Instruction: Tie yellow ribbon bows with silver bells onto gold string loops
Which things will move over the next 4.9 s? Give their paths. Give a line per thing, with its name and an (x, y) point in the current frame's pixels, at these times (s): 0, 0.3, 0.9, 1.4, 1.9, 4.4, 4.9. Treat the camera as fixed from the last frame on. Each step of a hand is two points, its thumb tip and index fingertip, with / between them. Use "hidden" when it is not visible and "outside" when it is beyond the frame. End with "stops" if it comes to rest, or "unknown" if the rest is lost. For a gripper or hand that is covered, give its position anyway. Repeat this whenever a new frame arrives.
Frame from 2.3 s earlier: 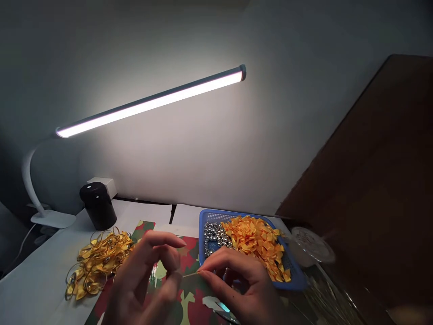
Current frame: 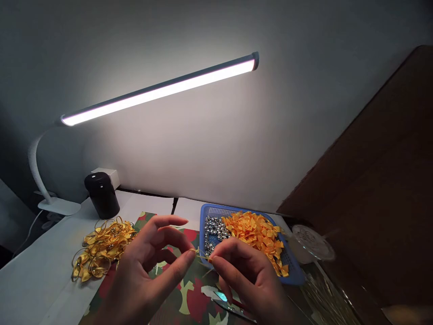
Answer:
gold string loop: (202, 256) (203, 257) (203, 259) (203, 264) (200, 263) (210, 271) (210, 268)
left hand: (192, 243)/(184, 228) (189, 240)/(182, 227) (199, 250)/(186, 223) (193, 251)/(183, 223) (189, 247)/(181, 222) (202, 267)/(196, 232) (191, 260)/(186, 225)
right hand: (212, 255)/(213, 268) (213, 254)/(214, 266) (216, 259)/(214, 266) (205, 270)/(203, 271) (208, 264)/(211, 277) unknown

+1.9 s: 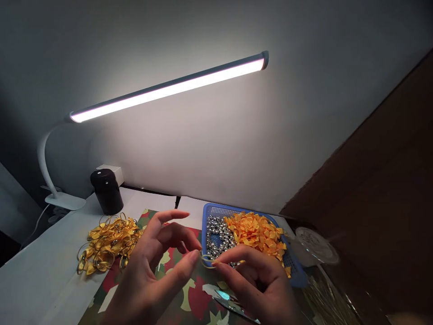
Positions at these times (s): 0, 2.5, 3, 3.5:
gold string loop: (206, 260) (216, 269) (216, 265) (204, 270)
left hand: (196, 244)/(187, 220) (208, 265)/(202, 229) (197, 257)/(192, 223) (196, 260)/(192, 224)

